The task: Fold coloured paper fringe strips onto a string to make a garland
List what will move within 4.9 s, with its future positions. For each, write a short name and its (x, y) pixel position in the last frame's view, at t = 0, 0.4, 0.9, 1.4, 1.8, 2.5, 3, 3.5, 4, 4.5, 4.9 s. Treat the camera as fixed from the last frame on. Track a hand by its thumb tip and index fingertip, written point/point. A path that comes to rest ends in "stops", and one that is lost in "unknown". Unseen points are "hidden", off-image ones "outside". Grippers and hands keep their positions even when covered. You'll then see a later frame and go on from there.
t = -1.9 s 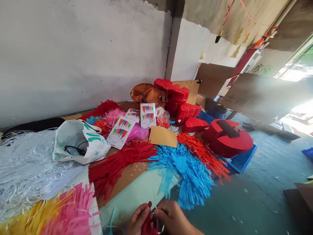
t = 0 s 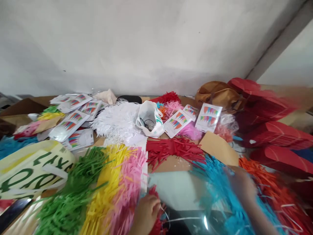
pink fringed paper strip: (131, 180) (130, 181) (122, 187) (124, 179) (132, 171) (185, 184) (181, 179) (177, 185) (177, 185) (183, 182) (179, 184)
red paper tassel: (156, 212) (152, 210) (152, 210) (152, 210) (152, 210) (152, 210) (152, 210) (154, 201) (150, 203) (147, 204) (147, 204)
left hand: (158, 203)/(160, 202) (124, 197)/(125, 188) (116, 197)/(117, 193) (124, 178)/(123, 175) (124, 182)/(130, 176) (174, 191)/(181, 189) (181, 206)/(187, 204) (153, 198)/(155, 197) (166, 199)/(165, 183) (175, 193)/(179, 190) (170, 186)/(171, 187)

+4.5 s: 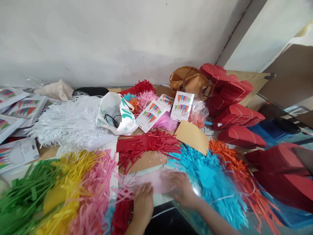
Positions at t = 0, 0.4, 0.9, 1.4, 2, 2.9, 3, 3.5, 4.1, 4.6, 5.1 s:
pink fringed paper strip: (156, 181) (152, 184) (151, 180) stops
left hand: (150, 194)/(155, 188) (145, 187)/(146, 187) (143, 181)/(142, 184) (142, 179)/(141, 179) (146, 184)/(149, 181) (143, 178)/(143, 185) (143, 178)/(142, 185) (145, 182)/(148, 179) (142, 185)/(145, 186) (143, 181)/(142, 186) (147, 183)/(151, 180)
right hand: (173, 194)/(167, 183) (159, 180)/(159, 184) (156, 173)/(159, 174) (158, 169)/(160, 168) (158, 179)/(157, 178) (159, 172)/(162, 175) (159, 172)/(162, 175) (155, 176)/(156, 178) (162, 174)/(162, 175) (161, 172)/(164, 173) (155, 177)/(156, 179)

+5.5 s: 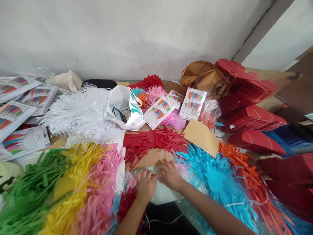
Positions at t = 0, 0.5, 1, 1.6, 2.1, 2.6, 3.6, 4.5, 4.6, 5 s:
pink fringed paper strip: (157, 176) (158, 176) (158, 176) (156, 191) (147, 233) (145, 218) (148, 224) (161, 220) (161, 220) (163, 224)
white string: (168, 223) (168, 223) (168, 223) (168, 223) (168, 223) (168, 223) (157, 195) (166, 219) (165, 220) (166, 223)
left hand: (155, 176)/(157, 177) (148, 181)/(150, 182) (152, 180)/(158, 178) (154, 193)/(160, 194) (144, 213)/(147, 207) (138, 199)/(141, 202) (149, 205)/(149, 201) (163, 220)/(163, 214) (163, 221)/(163, 213) (162, 225)/(159, 216)
right hand: (159, 175)/(159, 173) (168, 174)/(170, 173) (165, 172)/(164, 173) (157, 191)/(159, 198) (144, 210)/(149, 206) (169, 158)/(168, 158) (155, 204)/(155, 198) (163, 217)/(164, 214) (162, 218)/(164, 212) (163, 224)/(164, 218)

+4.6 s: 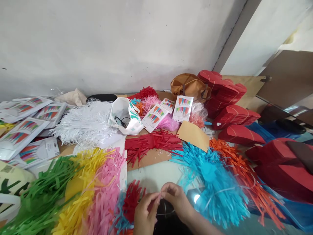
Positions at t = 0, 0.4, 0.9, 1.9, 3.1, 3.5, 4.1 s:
pink fringed paper strip: (159, 198) (160, 200) (160, 200) (170, 199) hidden hidden (154, 208)
white string: (165, 206) (166, 208) (168, 206) (175, 205) (222, 185) (221, 186) (166, 197)
left hand: (160, 197)/(161, 194) (160, 201)/(158, 197) (163, 201)/(162, 195) (169, 196)/(171, 194) unknown
right hand: (159, 194)/(161, 192) (160, 198)/(162, 196) (163, 197)/(164, 198) (174, 192)/(168, 193) (250, 163)/(251, 165) (232, 172)/(228, 175) (168, 189)/(165, 194)

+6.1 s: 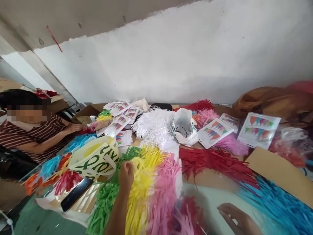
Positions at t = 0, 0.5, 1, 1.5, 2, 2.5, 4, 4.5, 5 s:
yellow fringed paper strip: (142, 173) (255, 192) (235, 188) (244, 205) (250, 203) (242, 200) (231, 195) (241, 201) (237, 196)
left hand: (131, 164)/(131, 164) (215, 167)/(211, 171) (215, 201)/(217, 189) (215, 213)/(223, 208) (218, 212)/(223, 205) (219, 214)/(223, 205) (213, 198)/(207, 198) (222, 212)/(221, 204) (215, 204)/(218, 206)
right hand: (221, 214)/(218, 213) (246, 202)/(218, 188) unknown

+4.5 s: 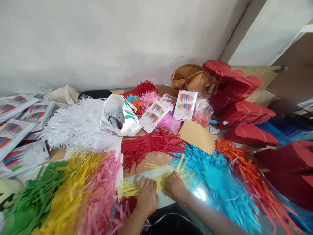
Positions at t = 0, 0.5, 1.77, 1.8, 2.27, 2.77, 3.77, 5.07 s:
yellow fringed paper strip: (160, 182) (158, 180) (158, 180) (157, 181) (158, 183) (159, 182) (161, 185) (133, 195)
left hand: (156, 191)/(157, 184) (150, 188)/(153, 188) (153, 184)/(156, 184) (153, 184)/(155, 184) (150, 188)/(151, 189) (150, 184)/(150, 187) (154, 189)/(156, 190) unknown
right hand: (166, 188)/(166, 188) (167, 181)/(168, 182) (160, 181)/(160, 179) (160, 181)/(160, 180) (168, 179)/(169, 179) (167, 177)/(168, 176) (168, 181)/(168, 183) (160, 191)/(163, 189)

